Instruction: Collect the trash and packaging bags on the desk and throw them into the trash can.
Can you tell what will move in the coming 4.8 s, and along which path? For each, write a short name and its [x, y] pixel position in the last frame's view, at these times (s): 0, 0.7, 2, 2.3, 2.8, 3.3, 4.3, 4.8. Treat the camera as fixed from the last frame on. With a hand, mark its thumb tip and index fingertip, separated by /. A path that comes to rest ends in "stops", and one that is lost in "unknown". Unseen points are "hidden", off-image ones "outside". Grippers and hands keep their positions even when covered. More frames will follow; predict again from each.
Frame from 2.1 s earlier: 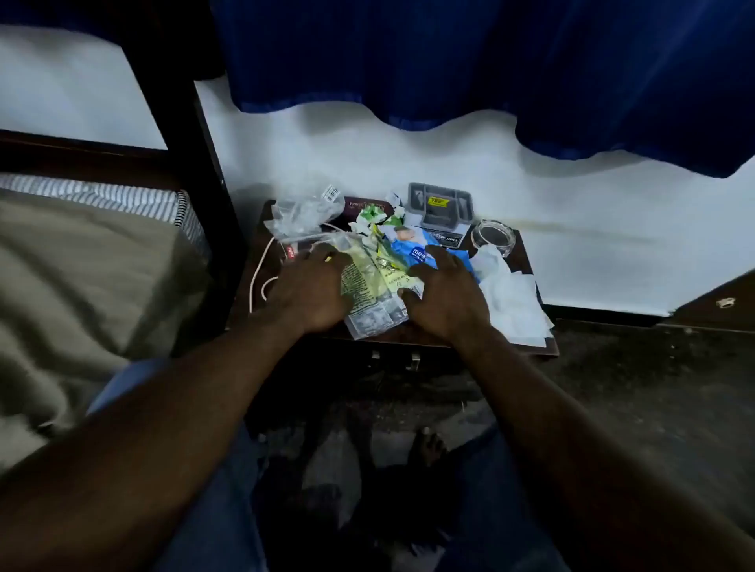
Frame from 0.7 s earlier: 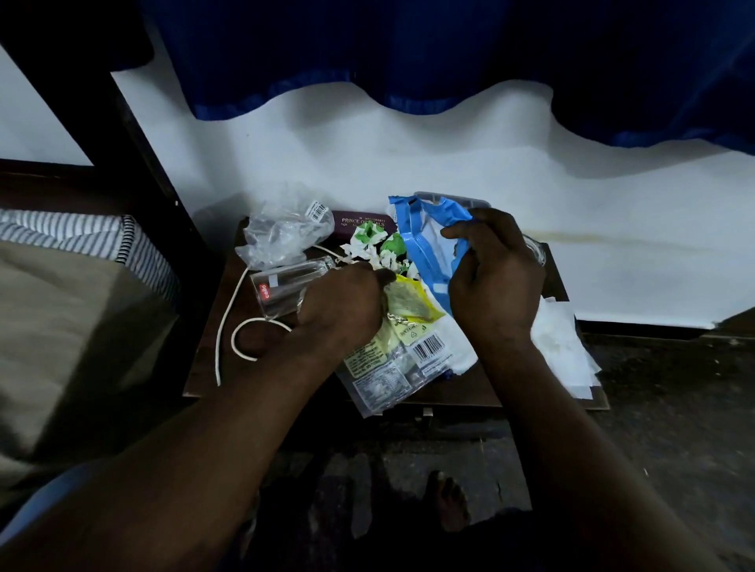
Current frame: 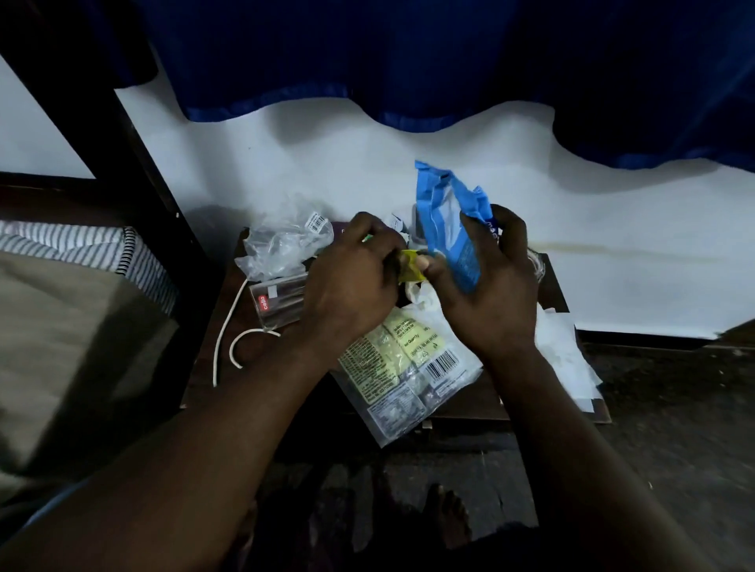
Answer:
blue packaging bag: [448, 221] [467, 236] [471, 217] [440, 232] [431, 241] [438, 242] [454, 377] [554, 388]
yellow foil wrapper: [409, 265] [467, 265] [473, 257] [462, 267] [458, 269] [462, 267] [504, 289] [577, 369]
clear packet with yellow label: [401, 368] [405, 372] [391, 305] [304, 255] [296, 284] [305, 254] [442, 320] [476, 342]
crumpled clear plastic bag: [284, 239] [284, 239] [284, 239] [291, 234] [303, 225] [327, 195] hidden hidden
left hand: [394, 257]/[401, 245] [379, 329]/[402, 297] [357, 261]/[388, 254] [322, 194]/[292, 214] [311, 252]/[265, 218] [281, 191]/[272, 194] [442, 232]/[450, 250] [499, 274]/[472, 287]
right hand: [426, 253]/[463, 215] [476, 276]/[483, 260] [478, 273]/[487, 240] [470, 286]/[472, 241] [469, 283]/[463, 253] [474, 280]/[467, 247] [474, 254]/[483, 277] [586, 315]/[589, 336]

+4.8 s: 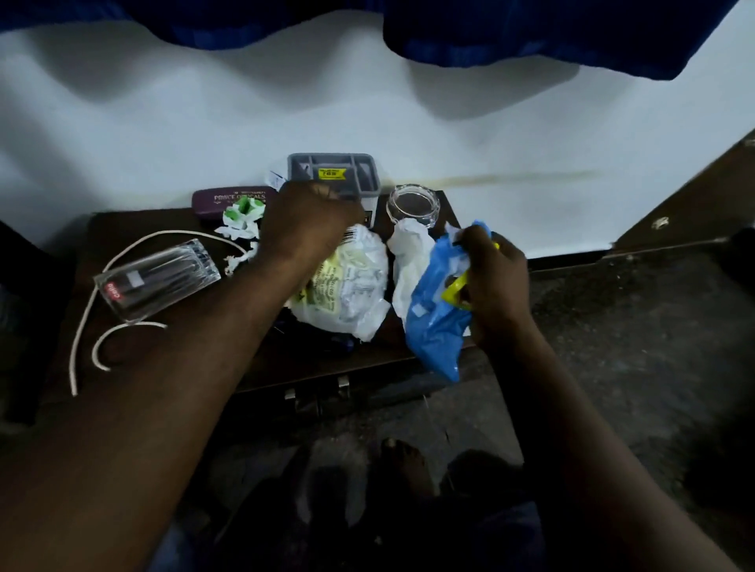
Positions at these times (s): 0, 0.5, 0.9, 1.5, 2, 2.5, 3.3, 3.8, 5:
blue packaging bag: [436, 313] [395, 312] [389, 304] [331, 333] [507, 290] [510, 391] [646, 469] [714, 508] [628, 475]
yellow foil wrapper: [457, 289] [409, 286] [404, 279] [385, 303] hidden hidden hidden hidden hidden
clear packet with yellow label: [339, 281] [236, 329] [246, 343] [327, 250] [451, 358] [506, 355] hidden hidden [588, 480]
white paper scrap with green stripe: hidden hidden hidden hidden [463, 250] [548, 264] outside hidden [603, 465]
left hand: [365, 208]/[343, 228] [289, 297]/[283, 260] [282, 288]/[276, 277] [318, 188]/[307, 195] [498, 266]/[477, 255] [547, 285]/[522, 243] outside [680, 472]/[673, 476] [569, 421]/[552, 406]
right hand: [458, 235]/[463, 254] [391, 202]/[397, 229] [425, 182]/[399, 227] [398, 241]/[373, 260] [506, 292]/[488, 287] [555, 280]/[519, 281] outside [726, 489]/[709, 487] [619, 468]/[620, 472]

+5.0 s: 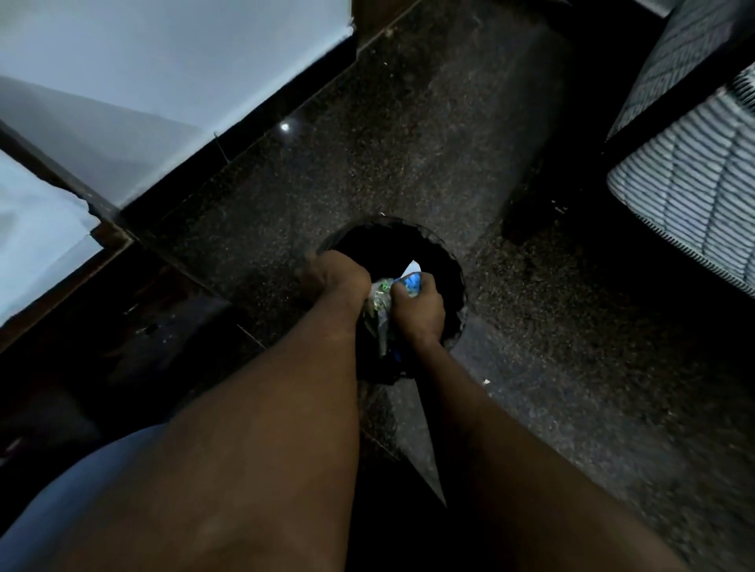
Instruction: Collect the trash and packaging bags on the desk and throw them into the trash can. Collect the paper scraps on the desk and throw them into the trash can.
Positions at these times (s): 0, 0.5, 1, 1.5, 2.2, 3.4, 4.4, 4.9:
blue packaging bag: [410, 282] [391, 250] [366, 259] hidden hidden hidden hidden hidden
clear packet with yellow label: [380, 313] [363, 289] hidden hidden hidden hidden hidden hidden
white paper scrap with green stripe: [380, 291] [363, 256] hidden hidden hidden hidden hidden hidden
left hand: [339, 269]/[325, 262] [331, 249]/[326, 240] [354, 270]/[353, 263] [327, 236]/[337, 233] outside outside outside outside
right hand: [396, 283]/[406, 283] [376, 251]/[387, 250] [365, 264]/[379, 252] [360, 264]/[353, 258] outside outside outside outside

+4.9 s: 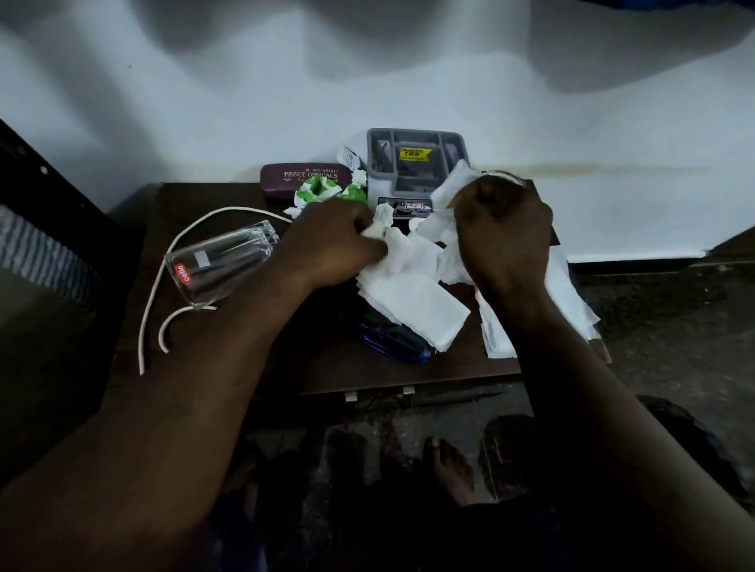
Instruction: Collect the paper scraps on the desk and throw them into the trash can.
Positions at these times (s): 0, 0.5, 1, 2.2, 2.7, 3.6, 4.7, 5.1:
crumpled white tissue: [448, 218] [433, 241] hidden [428, 236] [421, 239] [353, 252] [440, 248] [464, 234]
twisted white tissue scrap: [385, 233] [385, 233] [381, 228] [402, 199] [402, 211] hidden hidden hidden
green crumpled paper scrap: [354, 193] [354, 193] [354, 193] [354, 193] [354, 193] [354, 193] [354, 193] [376, 226]
torn white paper scraps: [336, 244] [336, 244] [336, 244] [351, 227] [332, 240] [326, 241] hidden hidden
left hand: [384, 247]/[366, 244] [316, 181]/[334, 187] [320, 206]/[285, 181] [326, 233]/[335, 216] [322, 150]/[312, 174] [332, 192]/[323, 201] [357, 258]/[370, 231] [359, 186]/[367, 192]
right hand: [476, 202]/[462, 219] [430, 224]/[435, 206] [373, 245]/[393, 222] [420, 184]/[427, 193] [411, 194]/[419, 187] [335, 259]/[345, 249] [427, 185]/[439, 201] [463, 183]/[464, 179]

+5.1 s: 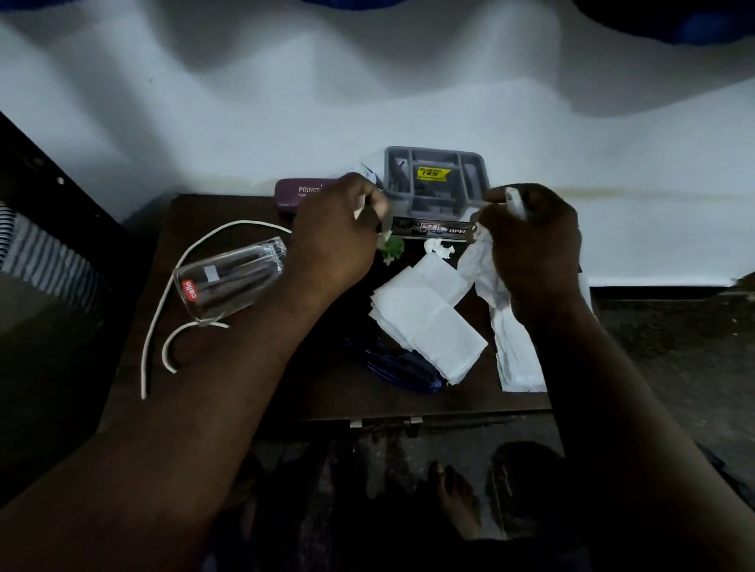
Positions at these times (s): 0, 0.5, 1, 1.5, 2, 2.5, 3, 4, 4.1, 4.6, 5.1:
crumpled white tissue: [481, 259] [423, 281] [411, 260] [437, 252] [441, 258] [433, 265] [389, 250] [391, 233] [401, 230] [422, 297] [440, 296]
green crumpled paper scrap: [390, 246] [390, 193] [378, 212] [421, 199] [420, 208] [427, 207] hidden hidden hidden hidden hidden
left hand: [374, 206]/[382, 213] [342, 183]/[358, 178] [316, 188]/[339, 185] [345, 266]/[340, 251] [337, 268]/[333, 261] [354, 240]/[348, 241] [328, 201]/[344, 225] [343, 167]/[344, 229] [346, 171]/[349, 227] [352, 258]/[355, 254] [335, 260]/[337, 255]
right hand: [483, 208]/[484, 204] [374, 229]/[397, 196] [387, 197]/[393, 217] [433, 193]/[445, 189] [431, 194]/[444, 196] [431, 210]/[437, 178] [377, 248]/[369, 247] [373, 227]/[384, 211] [381, 224]/[377, 218] [395, 185]/[419, 235] [415, 204]/[438, 219]

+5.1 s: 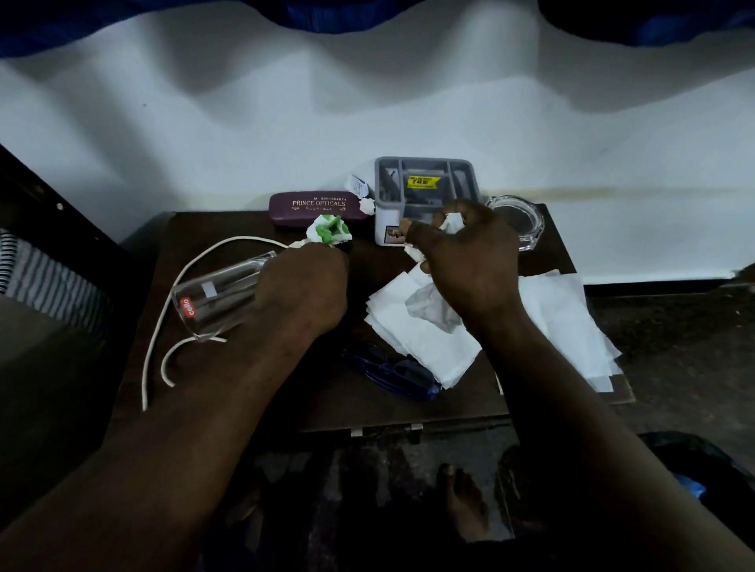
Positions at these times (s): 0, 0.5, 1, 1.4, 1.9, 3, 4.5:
crumpled white tissue: [432, 303] [431, 303] [422, 309] [416, 313] [415, 313] [344, 285] [411, 233]
green and white crumpled paper: [328, 230] [329, 222] [326, 214] [338, 231] [353, 249] [315, 222] hidden
left hand: [329, 271]/[331, 266] [344, 260]/[350, 255] [316, 246]/[316, 236] [324, 261]/[329, 246] [326, 266]/[325, 251] [288, 213]/[304, 225] [304, 227]/[324, 219]
right hand: [403, 214]/[426, 228] [402, 216]/[426, 230] [388, 223]/[406, 234] [379, 226]/[398, 236] [377, 229]/[393, 236] [332, 286]/[323, 272] [388, 239]/[401, 233]

